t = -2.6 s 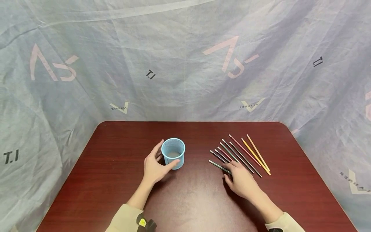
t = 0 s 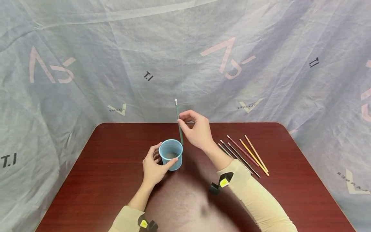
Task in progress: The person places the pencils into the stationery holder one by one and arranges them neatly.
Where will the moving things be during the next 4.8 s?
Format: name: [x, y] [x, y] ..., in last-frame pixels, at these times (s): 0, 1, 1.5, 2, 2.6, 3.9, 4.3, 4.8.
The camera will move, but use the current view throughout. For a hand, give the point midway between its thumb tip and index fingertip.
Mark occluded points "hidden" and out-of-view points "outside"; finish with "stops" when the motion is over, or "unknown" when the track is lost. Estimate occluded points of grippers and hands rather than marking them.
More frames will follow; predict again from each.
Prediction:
green pencil with white eraser: [179, 122] [168, 137] [165, 141] stops
right hand: [180, 119] [168, 133] [165, 138] [165, 141] [166, 142] [220, 137] [232, 148] [229, 162]

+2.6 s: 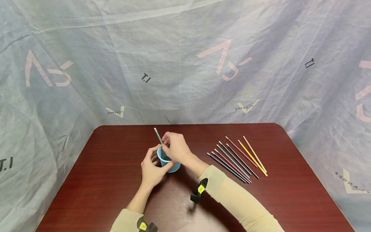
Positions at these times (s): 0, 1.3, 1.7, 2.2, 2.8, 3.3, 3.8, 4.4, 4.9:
dark blue pencil with white eraser: [226, 168] [226, 168] [226, 168] [226, 168] [225, 167] [223, 162] [218, 139] [204, 129] [193, 124]
right hand: [164, 143] [218, 138] [230, 149] [228, 163] [226, 167] [225, 161] [219, 139] [206, 130] [196, 126]

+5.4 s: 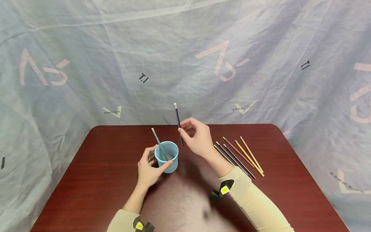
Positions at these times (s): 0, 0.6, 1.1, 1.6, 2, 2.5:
dark blue pencil with white eraser: [179, 125] [166, 135] [162, 139] [162, 142] stops
right hand: [181, 128] [169, 136] [165, 142] [165, 145] [166, 145] [176, 134]

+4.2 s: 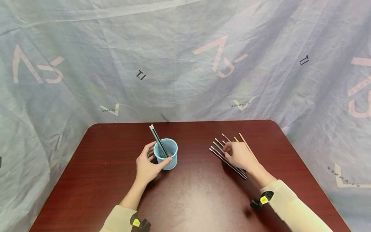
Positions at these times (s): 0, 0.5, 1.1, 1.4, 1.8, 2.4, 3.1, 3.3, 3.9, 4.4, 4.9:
dark blue pencil with white eraser: [227, 164] [227, 164] [226, 163] [224, 160] [219, 149] [207, 132] [181, 123] [174, 125] [165, 136] [163, 139] [162, 139]
right hand: [227, 152] [226, 159] [225, 161] [224, 158] [219, 147] [209, 130] [184, 123] [177, 125] [166, 134] [166, 139] [165, 140]

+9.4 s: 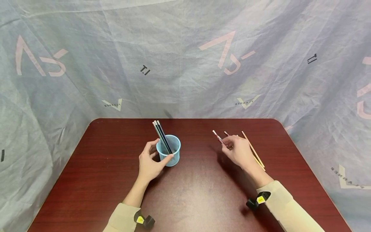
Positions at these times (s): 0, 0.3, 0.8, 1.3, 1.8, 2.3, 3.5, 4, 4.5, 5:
red pencil with white eraser: [227, 148] [225, 146] [218, 136] [206, 127] [194, 122] [185, 121] [170, 134] [167, 136] stops
right hand: [225, 144] [223, 140] [218, 130] [206, 123] [196, 118] [187, 116] [170, 129] [168, 133] stops

